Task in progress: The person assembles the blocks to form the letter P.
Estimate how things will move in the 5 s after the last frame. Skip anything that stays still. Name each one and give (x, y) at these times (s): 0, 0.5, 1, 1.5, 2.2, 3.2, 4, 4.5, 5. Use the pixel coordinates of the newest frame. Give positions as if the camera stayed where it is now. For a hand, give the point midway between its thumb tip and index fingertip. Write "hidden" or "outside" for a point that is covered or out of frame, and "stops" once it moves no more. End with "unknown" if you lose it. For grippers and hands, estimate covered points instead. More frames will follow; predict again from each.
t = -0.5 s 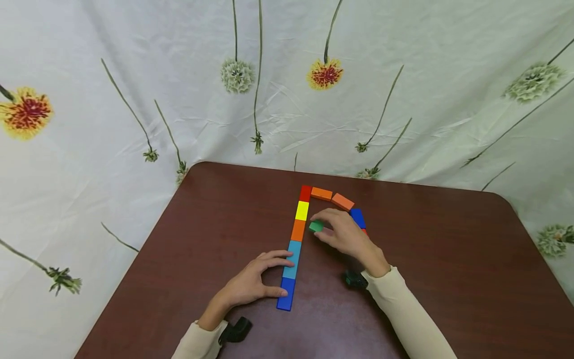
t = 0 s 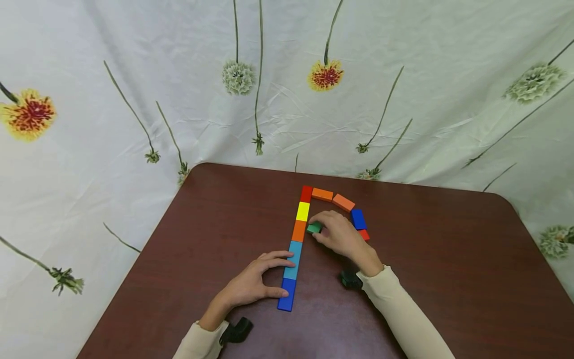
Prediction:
right hand: (300, 229) (297, 232) (309, 232) (307, 232) (310, 232) (335, 238) (348, 231) (347, 232) unknown

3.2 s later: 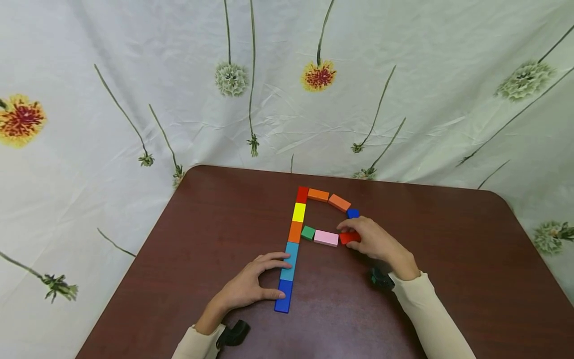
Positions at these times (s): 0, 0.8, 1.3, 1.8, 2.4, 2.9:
right hand: (331, 238) (344, 231) (343, 232) unknown

